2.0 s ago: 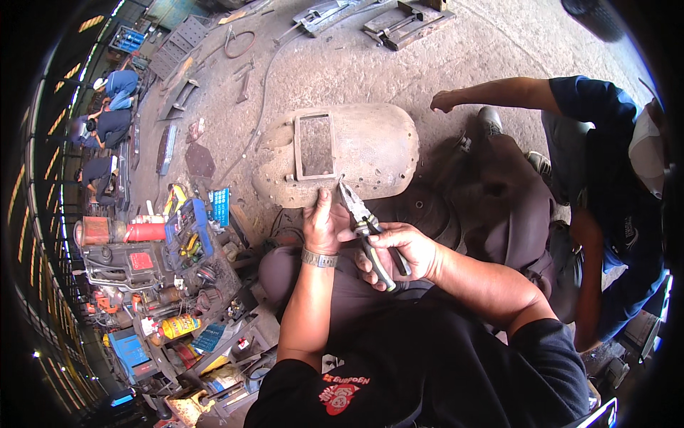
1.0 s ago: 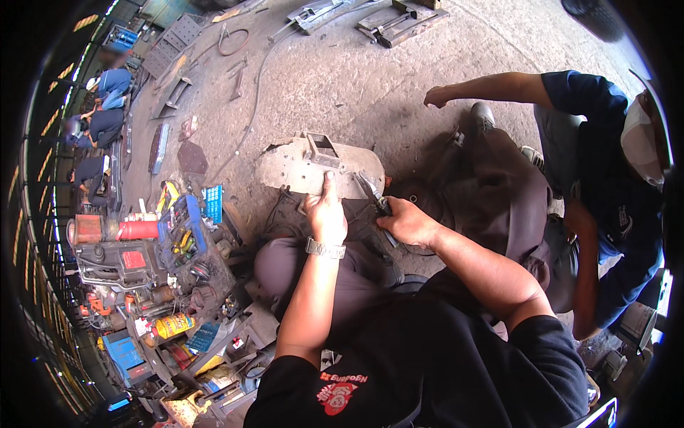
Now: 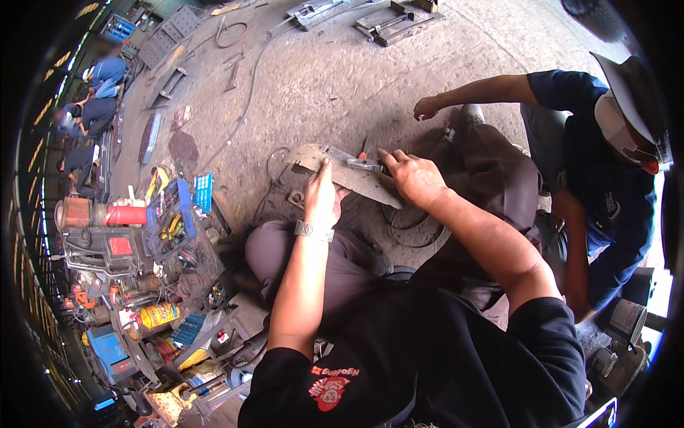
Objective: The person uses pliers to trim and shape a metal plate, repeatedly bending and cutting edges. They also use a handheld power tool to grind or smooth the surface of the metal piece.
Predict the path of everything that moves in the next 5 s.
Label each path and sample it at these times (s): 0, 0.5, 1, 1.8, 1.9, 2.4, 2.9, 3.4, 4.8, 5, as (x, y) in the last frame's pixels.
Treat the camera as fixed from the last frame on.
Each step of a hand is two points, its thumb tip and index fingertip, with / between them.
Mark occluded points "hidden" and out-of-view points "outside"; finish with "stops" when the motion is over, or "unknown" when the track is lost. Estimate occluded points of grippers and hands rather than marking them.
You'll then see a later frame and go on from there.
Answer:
worn beige welding mask: (342, 173) (349, 181) (347, 188) (343, 179) (346, 186) (350, 187) (350, 184) (342, 175) (318, 152) (317, 154)
pliers with black and green handles: (371, 166) (367, 173) (365, 181) (362, 176) (363, 178) (366, 175) (367, 174) (367, 170) (370, 168) (366, 163)
left hand: (326, 159)/(336, 156) (325, 159)/(339, 157) (323, 159)/(337, 160) (328, 162)/(339, 162) (327, 163)/(337, 162) (326, 165)/(334, 162) (338, 168)/(342, 165) (334, 167)/(336, 165) (356, 170)/(355, 163) (349, 169)/(346, 161)
right hand: (399, 177)/(384, 154) (392, 177)/(375, 154) (390, 185)/(373, 169) (387, 179)/(377, 166) (387, 183)/(376, 171) (383, 185)/(368, 167) (386, 181)/(371, 160) (390, 177)/(376, 156) (363, 183)/(360, 178) (367, 178)/(369, 163)

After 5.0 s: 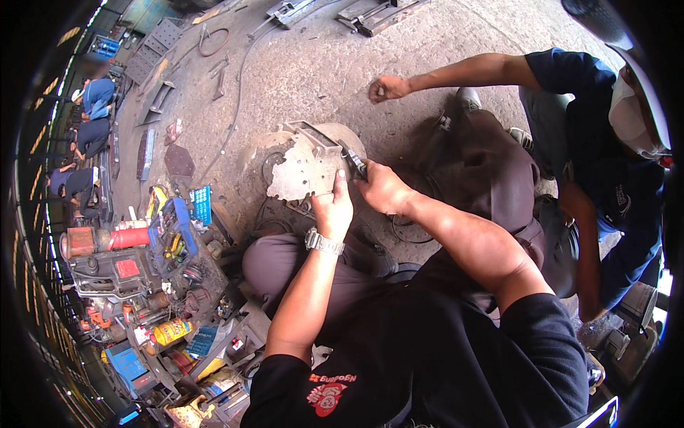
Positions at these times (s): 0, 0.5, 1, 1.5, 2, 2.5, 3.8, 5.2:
worn beige welding mask: (305, 163) (306, 164) (309, 161) (309, 157) (310, 154) (313, 147) (308, 156) (331, 139)
pliers with black and green handles: (358, 166) (359, 167) (359, 169) (369, 179) (372, 171) (372, 176) (357, 191) (355, 210)
left hand: (340, 176)/(336, 167) (326, 170)/(332, 183) (324, 171)/(329, 191) (323, 168)/(333, 187) (319, 168)/(329, 189) (318, 166)/(330, 172) (323, 168)/(327, 168) (315, 176)/(333, 171)
right hand: (360, 182)/(361, 165) (372, 184)/(371, 153) (375, 186)/(367, 165) (362, 189)/(363, 190) (374, 187)/(378, 170) (370, 191)/(376, 181) (353, 201)/(361, 204) (367, 210)/(335, 220)

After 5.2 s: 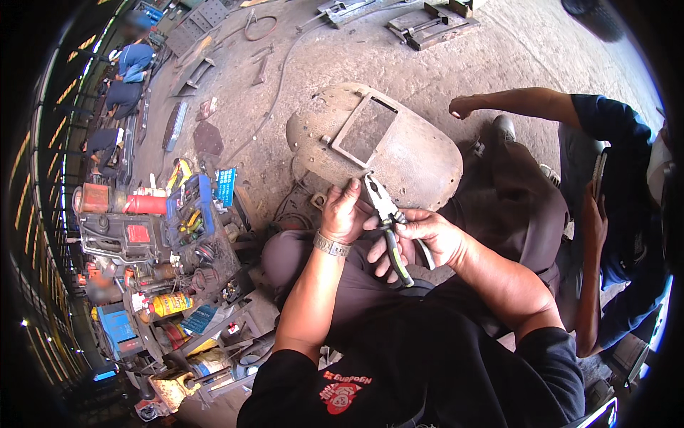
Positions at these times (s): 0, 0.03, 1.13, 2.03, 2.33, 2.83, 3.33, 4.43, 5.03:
worn beige welding mask: (374, 147) (374, 146) (359, 171) (355, 163) (351, 161) (294, 128) (285, 126) (306, 147) (301, 159)
pliers with black and green handles: (389, 220) (389, 220) (437, 168) (418, 186) (410, 182) (386, 243) (407, 255) (420, 174) (445, 262)
left hand: (352, 180)/(370, 178) (352, 180)/(369, 178) (342, 169)/(351, 167) (359, 189)/(357, 174) (355, 184)/(352, 170) (282, 146)/(272, 136) (261, 144)/(260, 138) (299, 158)/(301, 147) (259, 143)/(261, 138)
right hand: (401, 223)/(367, 227) (401, 223)/(367, 227) (424, 181)/(439, 176) (392, 195)/(404, 185) (387, 194)/(403, 186) (398, 257)/(397, 252) (417, 269)/(417, 267) (414, 188)/(424, 189) (459, 263)/(460, 264)

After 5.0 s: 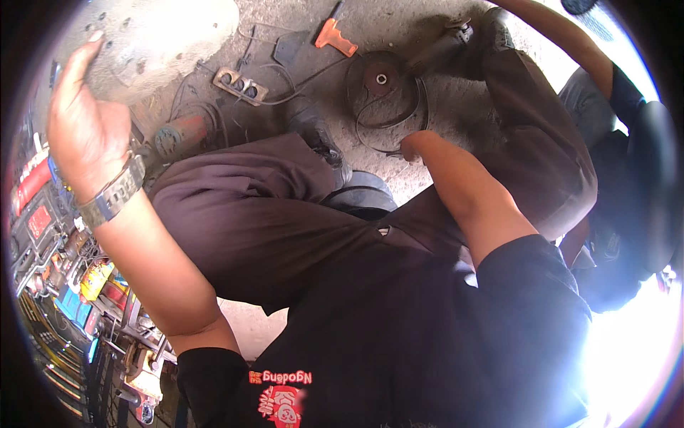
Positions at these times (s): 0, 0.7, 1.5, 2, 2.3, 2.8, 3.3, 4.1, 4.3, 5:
worn beige welding mask: (155, 41) (161, 3) (419, 113) (417, 131) (404, 124) (401, 170) stops
pliers with black and green handles: (395, 153) (382, 92) (484, 20) (480, 17) (486, 17) (480, 10) (415, 43) (377, 99) (381, 100) (356, 63)
thin bent white wire: (361, 116) (367, 110) (373, 99) (382, 83) (369, 64) (364, 10) (347, 33) (328, 115) (326, 122) (347, 125)
left hand: (90, 44)/(98, 32) (146, 22)/(155, 7) (313, 87)/(315, 69) (389, 141)/(387, 119) (361, 129)/(350, 105) (284, 38)/(305, 33) (306, 32)/(344, 32) (308, 29)/(310, 20) (310, 34)/(310, 25) (325, 42)/(333, 34)
right hand: (413, 159)/(413, 158) (401, 108)/(397, 101) (465, 39)/(471, 22) (470, 43)/(473, 31) (470, 35)/(474, 23) (455, 16)/(460, 10) (394, 57)/(407, 62) (368, 98)/(365, 61) (367, 116)/(367, 69) (372, 106)/(364, 56)

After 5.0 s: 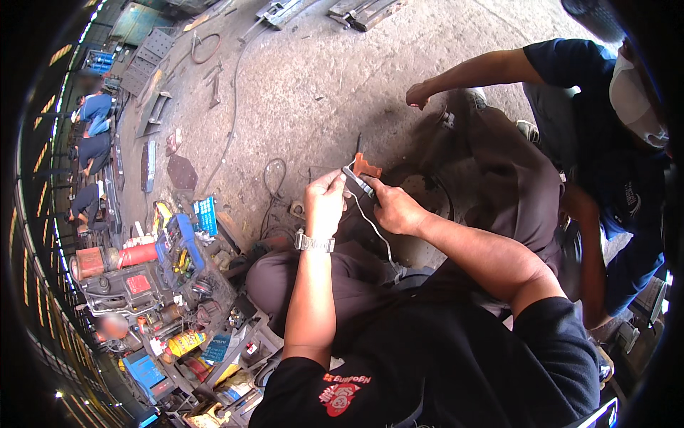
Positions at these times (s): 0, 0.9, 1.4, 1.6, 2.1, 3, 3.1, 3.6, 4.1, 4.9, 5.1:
pliers with black and green handles: (362, 184) (343, 195) (347, 185) (349, 190) (358, 189) (361, 188) (357, 189) (362, 192) (375, 190) (366, 189) (370, 185)
thin bent white wire: (371, 224) (353, 227) (357, 223) (360, 227) (372, 219) (364, 216) (366, 218) (369, 218) (383, 214) (377, 217) (378, 211)
left hand: (342, 177)/(346, 170) (326, 190)/(329, 188) (330, 178)/(334, 176) (331, 181)/(335, 181) (337, 182)/(344, 183) (184, 183)/(189, 182) (189, 181)/(194, 181) (177, 191)/(178, 190) (147, 220)/(151, 221) (103, 173)/(87, 185) (139, 181)/(133, 176)
right hand: (379, 207)/(367, 178) (365, 209)/(362, 197) (369, 206)/(363, 184) (369, 207)/(366, 193) (374, 200)/(374, 190) (379, 200)/(378, 189) (377, 201)/(375, 188) (374, 205)/(373, 187) (388, 205)/(386, 186) (382, 205)/(381, 187) (384, 200)/(383, 181)

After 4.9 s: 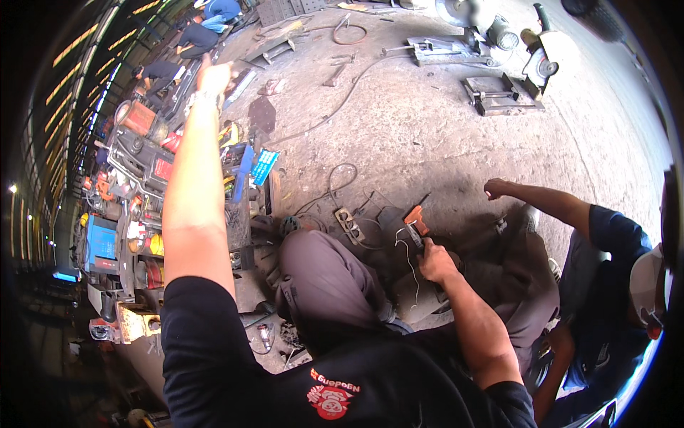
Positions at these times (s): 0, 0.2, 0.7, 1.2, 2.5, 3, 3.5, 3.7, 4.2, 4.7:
pliers with black and green handles: (416, 236) (421, 235) (446, 225) (429, 223) (411, 228) (415, 230) (406, 223) (411, 225) (427, 222) (423, 223)
thin bent white wire: (409, 262) (413, 258) (433, 243) (418, 249) (404, 250) (407, 255) (396, 255) (402, 255) (416, 251) (412, 250)
left hand: (231, 62)/(206, 58) (257, 94)/(252, 86) (406, 220)/(395, 190) (328, 75)/(300, 57) (359, 72)/(307, 41) (324, 98)/(281, 83) (157, 98)/(152, 100) (227, 109)/(225, 98) (402, 209)/(401, 199) (383, 200)/(384, 179)
right hand: (420, 256)/(427, 242) (424, 253)/(431, 239) (438, 236)/(451, 224) (427, 242)/(437, 230) (417, 250)/(424, 236) (419, 251)/(426, 239) (421, 253)/(422, 244) (420, 247)/(421, 238) (434, 243)/(438, 223) (430, 247)/(435, 227)

